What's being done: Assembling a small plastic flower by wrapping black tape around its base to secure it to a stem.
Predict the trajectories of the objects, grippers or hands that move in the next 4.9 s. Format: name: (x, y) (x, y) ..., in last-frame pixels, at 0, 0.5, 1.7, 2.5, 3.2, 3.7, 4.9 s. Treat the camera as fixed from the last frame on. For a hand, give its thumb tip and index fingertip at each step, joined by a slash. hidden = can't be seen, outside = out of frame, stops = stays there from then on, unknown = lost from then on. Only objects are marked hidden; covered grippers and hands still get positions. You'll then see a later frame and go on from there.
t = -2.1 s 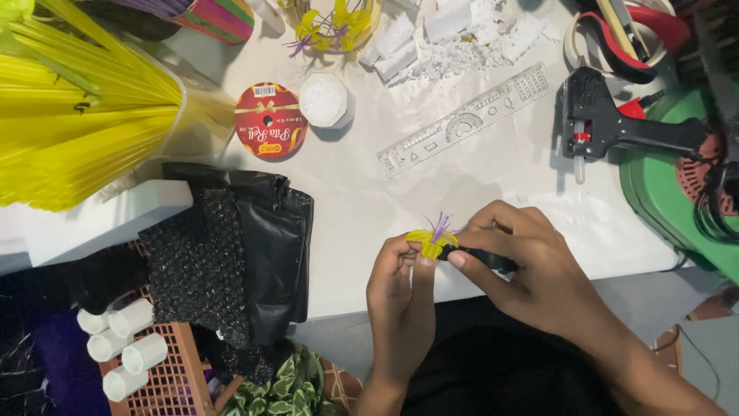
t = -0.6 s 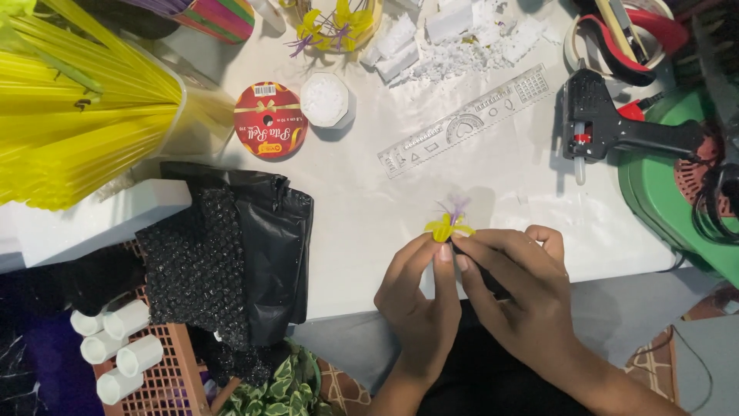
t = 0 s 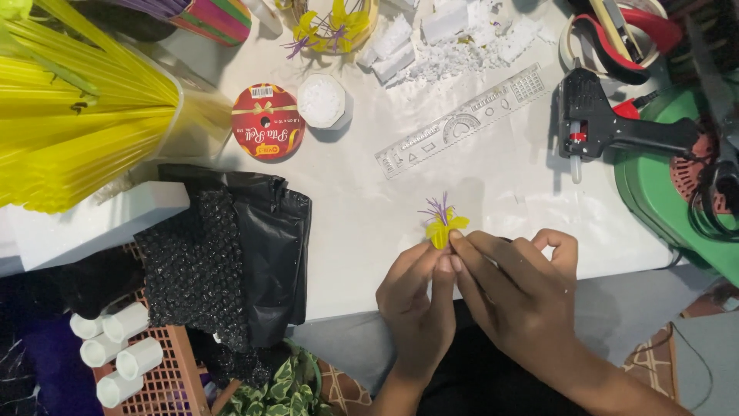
yellow plastic flower with purple stamens on a wire stem: (443, 228) (449, 228) (429, 249) (442, 287) (426, 291) (440, 258) (460, 277)
roll of black tape: (503, 245) (523, 231) (496, 231) (478, 240) (515, 299) (516, 289) (546, 303)
left hand: (443, 257)/(452, 248) (462, 274)/(464, 247) (435, 247)/(438, 250) (450, 269)/(454, 265) (458, 298)/(467, 304) (442, 258)/(452, 275) (462, 264)/(461, 257)
right hand: (469, 251)/(459, 235) (486, 246)/(483, 222) (514, 256)/(472, 219) (494, 290)/(525, 197) (489, 318)/(477, 270) (481, 275)/(473, 251) (490, 269)/(499, 262)

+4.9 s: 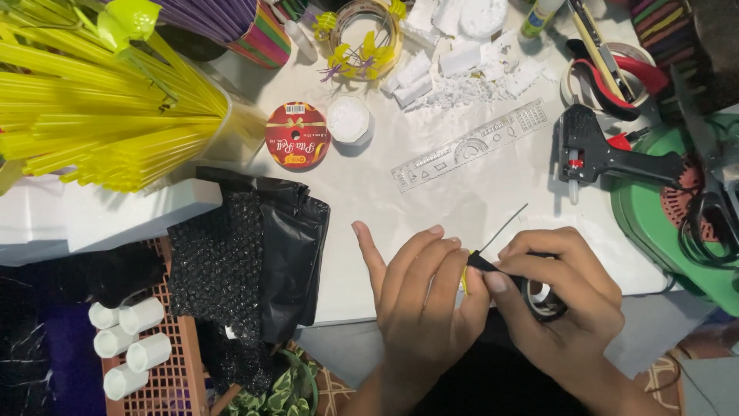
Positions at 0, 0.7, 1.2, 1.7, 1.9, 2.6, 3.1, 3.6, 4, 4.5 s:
yellow plastic flower with purple stamens on a wire stem: (465, 277) (456, 280) (459, 283) (461, 296) (459, 305) (462, 310) (452, 269) (445, 272) (455, 282) (454, 312)
roll of black tape: (540, 296) (541, 268) (548, 276) (547, 272) (540, 286) (527, 326) (521, 296) (517, 316) (506, 315) (481, 301)
left hand: (468, 265)/(467, 260) (482, 272)/(479, 271) (484, 272)/(483, 268) (487, 294)/(491, 302) (490, 311)/(485, 315) (482, 334)/(475, 329) (473, 281)/(471, 286) (466, 269)/(466, 284) (471, 289)/(472, 296) (462, 296)/(460, 272)
right hand: (493, 270)/(501, 264) (497, 255)/(495, 260) (505, 261)/(504, 262) (506, 297)/(504, 282) (497, 294)/(502, 295) (496, 319)/(535, 341) (529, 319)/(509, 320) (538, 367)/(519, 335) (534, 327)/(526, 322) (503, 288)/(499, 320)

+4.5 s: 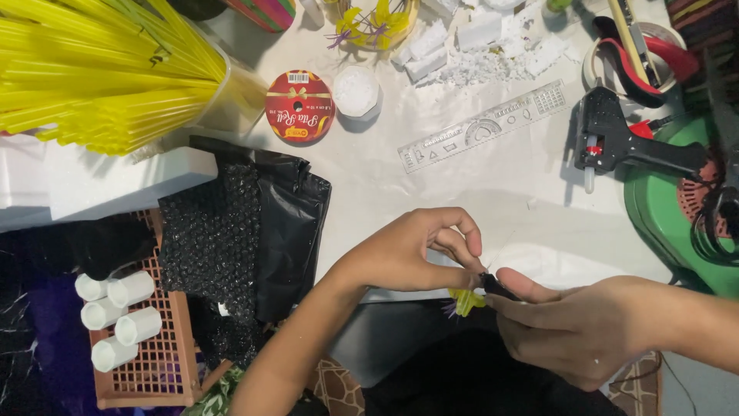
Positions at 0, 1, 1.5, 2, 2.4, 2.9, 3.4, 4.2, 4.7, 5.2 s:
yellow plastic flower with purple stamens on a wire stem: (465, 300) (462, 308) (471, 244) (466, 245) (486, 231) (494, 242) (489, 247) (494, 256) (491, 279) (499, 301)
roll of black tape: (503, 291) (508, 302) (481, 217) (460, 224) (476, 270) (476, 270) (476, 270) (476, 270) (483, 251) (496, 258)
left hand: (474, 285)/(473, 259) (478, 295)/(453, 264) (474, 225)/(450, 211) (462, 225)/(445, 212) (466, 244)/(466, 227) (478, 263)/(476, 257) (474, 271)/(479, 281) (477, 275)/(484, 277) (474, 283)/(479, 275) (471, 288)/(477, 285)
right hand: (515, 278)/(509, 310) (507, 280)/(497, 310) (483, 239)/(488, 209) (457, 251)/(464, 231) (480, 232)/(485, 230) (483, 255)/(494, 240) (513, 253)/(528, 236) (510, 268)/(525, 269) (512, 279)/(528, 291) (514, 304)/(527, 265)

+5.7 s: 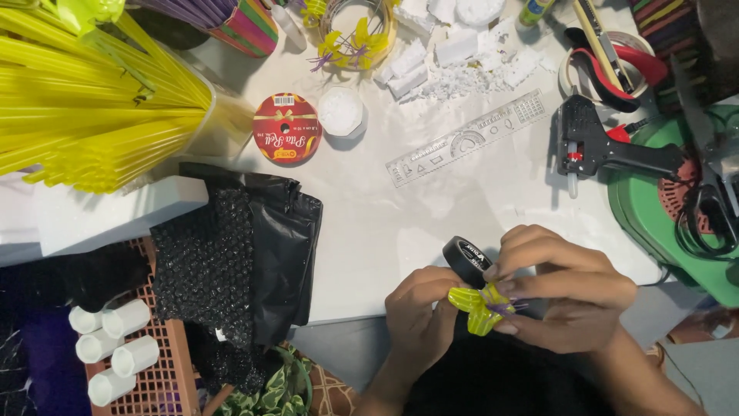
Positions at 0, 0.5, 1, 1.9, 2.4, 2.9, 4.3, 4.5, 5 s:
yellow plastic flower with purple stamens on a wire stem: (483, 306) (468, 284) (452, 241) (452, 243) (444, 246) (446, 250) (436, 240) (432, 238) (439, 186)
roll of black tape: (469, 260) (457, 249) (455, 257) (495, 259) (491, 259) (495, 264) (486, 240) (482, 241) (481, 174)
left hand: (454, 293)/(462, 287) (437, 278)/(446, 276) (444, 265)/(447, 270) (461, 264)/(453, 247) (450, 260)/(457, 258) (456, 264)/(453, 255) (449, 247)/(453, 249) (444, 243)/(451, 248) (446, 192)/(443, 187)
right hand: (497, 323)/(504, 292) (503, 311)/(509, 249) (465, 272)/(452, 238) (465, 257)/(456, 247) (477, 263)/(462, 260) (458, 256)/(464, 253) (455, 246)/(442, 246) (450, 245)/(444, 241) (452, 186)/(452, 188)

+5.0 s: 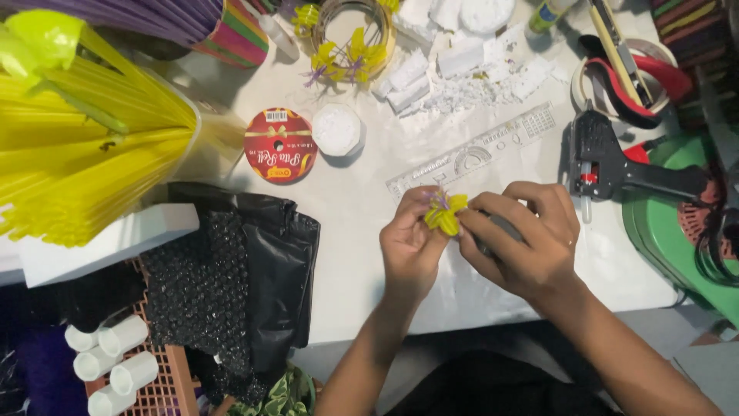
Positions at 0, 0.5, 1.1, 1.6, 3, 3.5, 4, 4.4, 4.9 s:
yellow plastic flower with purple stamens on a wire stem: (445, 213) (432, 160) (439, 158) (432, 157) (449, 138) (438, 149) (436, 153) (437, 151) (447, 152)
roll of black tape: (497, 237) (492, 165) (495, 170) (481, 174) (498, 163) (490, 165) (486, 165) (481, 173) (492, 169)
left hand: (453, 220)/(449, 214) (444, 168)/(429, 165) (445, 171)/(442, 162) (443, 167)/(434, 157) (441, 158)/(448, 142) (452, 163)/(451, 151) (450, 160)/(447, 161) (452, 161)/(448, 159) (454, 169)/(455, 160)
right hand: (459, 218)/(460, 221) (452, 159)/(450, 162) (452, 163)/(448, 161) (453, 154)/(449, 157) (461, 143)/(466, 146) (453, 156)/(459, 154) (454, 150)/(458, 151) (456, 149)/(459, 153) (454, 153)/(464, 153)

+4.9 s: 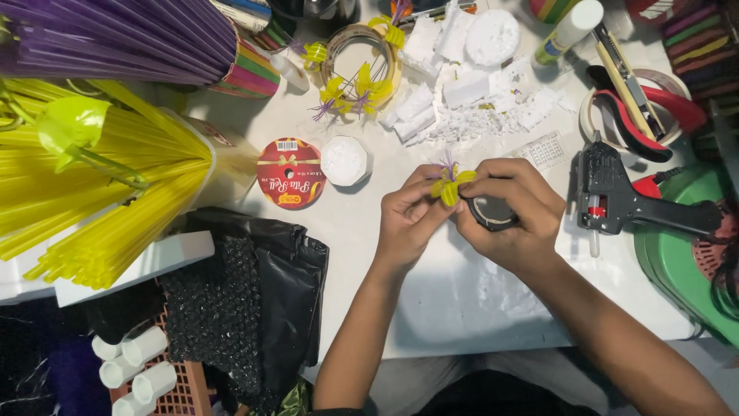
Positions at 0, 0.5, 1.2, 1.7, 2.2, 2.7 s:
roll of black tape: (493, 208) (486, 209) (481, 203) (477, 210) stops
left hand: (457, 202)/(458, 192) (454, 197)/(450, 188) (442, 194)/(442, 184) (443, 193)/(438, 183) (443, 199)/(441, 191) (447, 197)/(437, 191)
right hand: (456, 190)/(465, 192) (449, 200)/(464, 196) (444, 195)/(466, 179) (440, 201)/(462, 185) (445, 215)/(462, 190) (440, 214)/(461, 177)

